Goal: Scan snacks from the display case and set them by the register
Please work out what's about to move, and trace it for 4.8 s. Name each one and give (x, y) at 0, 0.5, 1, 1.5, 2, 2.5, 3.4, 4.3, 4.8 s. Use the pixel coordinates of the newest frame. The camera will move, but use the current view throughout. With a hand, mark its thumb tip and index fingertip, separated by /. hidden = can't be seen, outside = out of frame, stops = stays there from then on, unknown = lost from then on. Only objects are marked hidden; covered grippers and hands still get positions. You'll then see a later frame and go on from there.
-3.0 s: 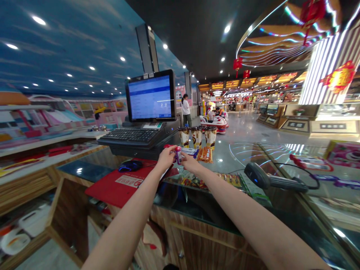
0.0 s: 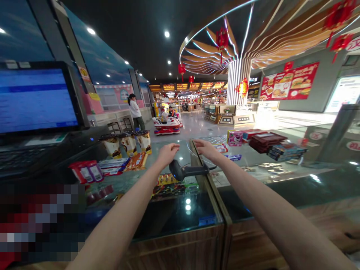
orange candy pack: (220, 147) (220, 147) (218, 146) (219, 146) (217, 146) (205, 146) (173, 148) (168, 160) (167, 163)
left hand: (177, 150)/(180, 147) (199, 148)/(202, 148) (215, 152)/(214, 151) (214, 154)/(214, 151) (211, 151)/(211, 149) (198, 149)/(198, 147) (165, 155)/(167, 147) (163, 162)/(162, 158) (163, 166)/(162, 162)
right hand: (198, 150)/(192, 141) (220, 149)/(215, 142) (230, 150)/(223, 145) (229, 151)/(224, 147) (226, 150)/(220, 144) (215, 148)/(210, 143) (185, 146)/(180, 145) (177, 155)/(176, 162) (180, 157)/(178, 159)

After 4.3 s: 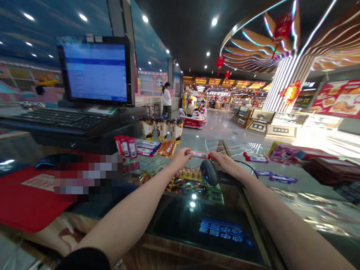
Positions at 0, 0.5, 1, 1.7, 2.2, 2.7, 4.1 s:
orange candy pack: (200, 154) (197, 156) (193, 153) (192, 151) (192, 151) (192, 151) (183, 143)
left hand: (192, 155)/(191, 150) (192, 158)/(190, 153) (187, 154)/(185, 151) (186, 153)/(184, 149) (186, 153)/(183, 149) (186, 153)/(184, 148) (177, 142)/(177, 136)
right hand: (212, 152)/(207, 159) (215, 155)/(210, 156) (224, 188)/(218, 173) (221, 181)/(216, 170) (222, 184)/(216, 170) (219, 177)/(215, 171) (188, 149)/(187, 153)

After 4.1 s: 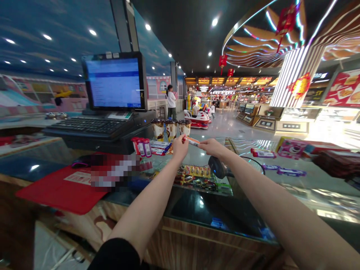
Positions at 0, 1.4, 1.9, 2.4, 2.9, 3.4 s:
orange candy pack: (192, 141) (158, 152) (155, 153) (153, 152) (153, 152) hidden
left hand: (187, 141)/(186, 135) (156, 147)/(158, 146) (154, 146)/(156, 145) (152, 146)/(155, 144) (153, 147)/(156, 144) (167, 147)/(169, 144)
right hand: (197, 146)/(196, 150) (162, 164)/(156, 161) (157, 166)/(154, 160) (151, 166)/(151, 160) (159, 164)/(154, 158) (176, 154)/(171, 152)

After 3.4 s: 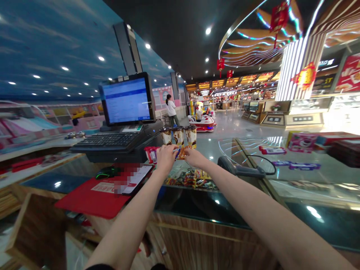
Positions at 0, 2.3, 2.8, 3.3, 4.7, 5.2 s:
pink and purple candy pack: (273, 151) (274, 145) (272, 144) (250, 143) (220, 154) (216, 156)
left hand: (177, 152)/(179, 149) (268, 142)/(261, 147) unknown
right hand: (186, 158)/(181, 156) (284, 150)/(278, 148) (282, 150)/(274, 147) (261, 148)/(254, 148) (230, 157)/(224, 156) (239, 175)/(230, 165)

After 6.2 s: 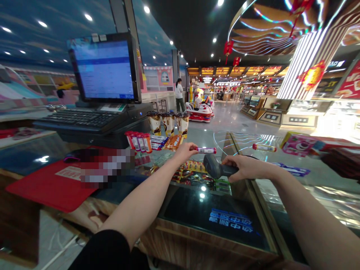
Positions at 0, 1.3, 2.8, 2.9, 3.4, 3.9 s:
pink and purple candy pack: (205, 151) (209, 152) (209, 143) (206, 142) (192, 139) (168, 146)
left hand: (198, 153)/(198, 149) (201, 153)/(201, 150) (200, 147)/(199, 143) (199, 148)/(199, 141) (192, 147)/(191, 141) (170, 153)/(169, 149)
right hand: (230, 180)/(223, 169) (224, 158)/(219, 152) (220, 149)/(216, 140) (218, 148)/(213, 138) (200, 144)/(195, 131) (174, 151)/(168, 137)

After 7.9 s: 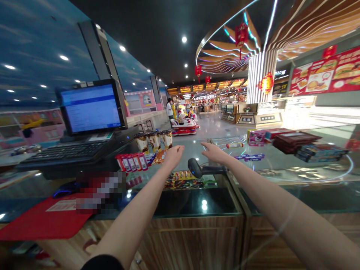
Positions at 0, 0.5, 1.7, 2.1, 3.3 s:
yellow candy pack with red ends: (235, 146) hidden (235, 142) (234, 143) (208, 139)
left hand: (183, 147)/(185, 150) (207, 139)/(204, 146) (230, 146)/(227, 145) unknown
right hand: (203, 152)/(201, 143) (229, 148)/(225, 140) (244, 146)/(240, 145) (242, 145)/(238, 145) (215, 144)/(211, 144)

